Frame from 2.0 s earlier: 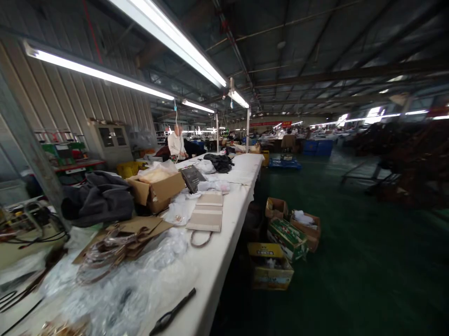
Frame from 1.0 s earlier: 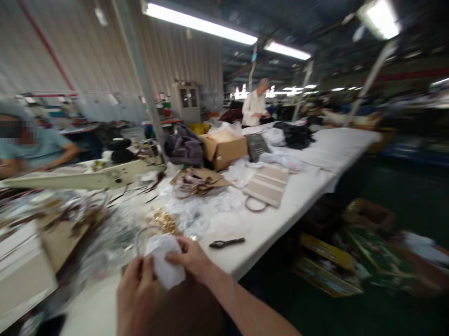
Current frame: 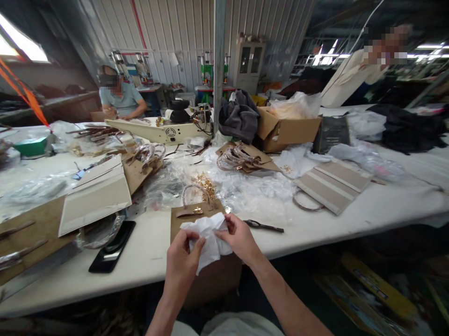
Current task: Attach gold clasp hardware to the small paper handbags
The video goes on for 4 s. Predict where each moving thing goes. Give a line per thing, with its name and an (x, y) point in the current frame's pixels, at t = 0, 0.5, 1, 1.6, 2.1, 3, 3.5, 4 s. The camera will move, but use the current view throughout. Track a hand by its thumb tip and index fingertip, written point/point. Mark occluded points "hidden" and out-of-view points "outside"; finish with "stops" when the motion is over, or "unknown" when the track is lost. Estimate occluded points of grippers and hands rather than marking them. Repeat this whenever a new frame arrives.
white tissue wrapping paper: (208, 238) (209, 223) (219, 222) (213, 212) (209, 180) (211, 167) (218, 161) (211, 166)
left hand: (204, 237)/(198, 239) (208, 221)/(181, 203) (215, 217)/(216, 218) (215, 206)/(215, 207) (203, 178)/(202, 178) (196, 163)/(198, 160) (206, 161)/(208, 158) (196, 165)/(199, 163)
right hand: (216, 231)/(219, 218) (215, 227)/(219, 203) (226, 220)/(222, 212) (211, 209)/(214, 202) (216, 181)/(220, 180) (217, 176)/(218, 174) (214, 176)/(215, 179) (222, 161)/(223, 170)

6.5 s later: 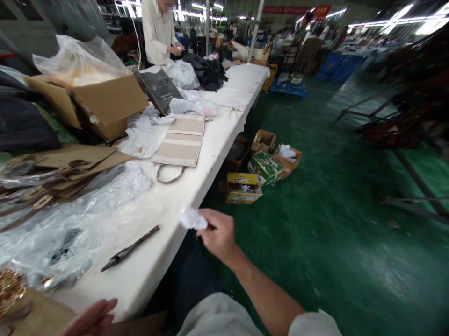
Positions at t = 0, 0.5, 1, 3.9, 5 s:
white tissue wrapping paper: (193, 219) (240, 180) hidden hidden hidden
brown handbag panel with handles: (42, 317) (42, 317) (42, 317) outside outside
right hand: (200, 222)/(194, 220) (249, 186)/(249, 181) (207, 240)/(206, 237) outside outside

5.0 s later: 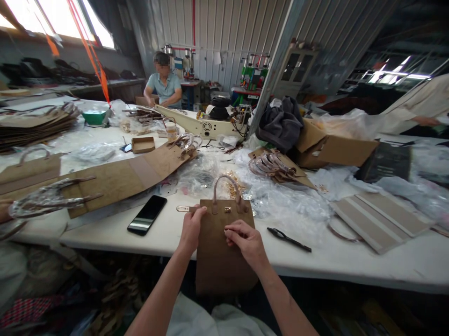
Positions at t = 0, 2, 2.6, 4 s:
brown handbag panel with handles: (221, 247) hidden (232, 252) (223, 254)
brown strap with gold clasp plate: (187, 208) hidden (203, 222) (185, 238)

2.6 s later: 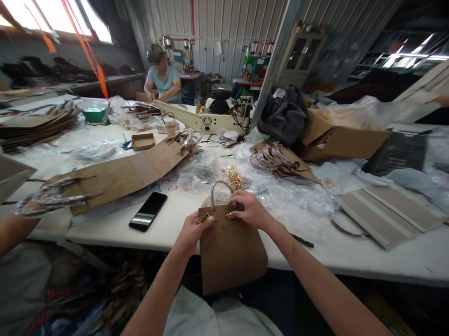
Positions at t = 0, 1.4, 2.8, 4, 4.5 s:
brown handbag panel with handles: (232, 248) (223, 250) (225, 246) (222, 251) (222, 251)
brown strap with gold clasp plate: (202, 218) (184, 234) (185, 236) (190, 236) (195, 237)
small gold stud: hidden hidden hidden (238, 182) (241, 200)
left hand: (216, 218)/(216, 214) (201, 222)/(204, 220) (200, 224)/(206, 219) (199, 224)/(205, 221) (201, 224)/(203, 226)
right hand: (230, 215)/(229, 207) (251, 186)/(247, 183) (240, 179)/(239, 180) (238, 182)/(237, 181) (243, 200)/(238, 202)

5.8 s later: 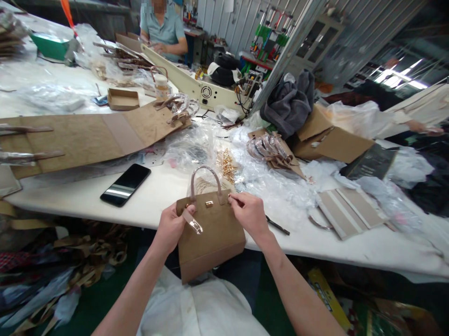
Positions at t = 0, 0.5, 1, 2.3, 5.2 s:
brown handbag panel with handles: (211, 233) (212, 236) (213, 237) (212, 245) hidden
brown strap with gold clasp plate: (193, 222) (198, 226) (196, 228) (198, 231) hidden
small gold stud: (229, 195) (229, 200) (229, 196) (238, 209) hidden
left hand: (196, 207)/(195, 208) (198, 208)/(197, 209) (198, 210)/(197, 211) (193, 225)/(193, 210) unknown
right hand: (232, 199)/(226, 198) (232, 201)/(227, 202) (231, 202)/(232, 196) (237, 213)/(235, 201) unknown

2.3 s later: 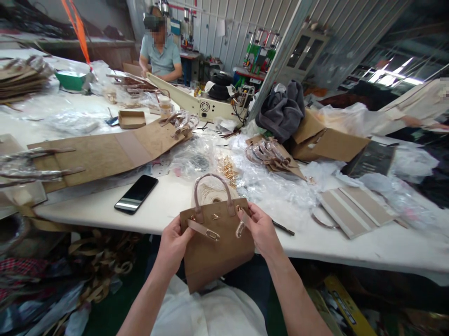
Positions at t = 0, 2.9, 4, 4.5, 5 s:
brown handbag panel with handles: (217, 243) hidden (230, 266) (224, 236) (219, 228)

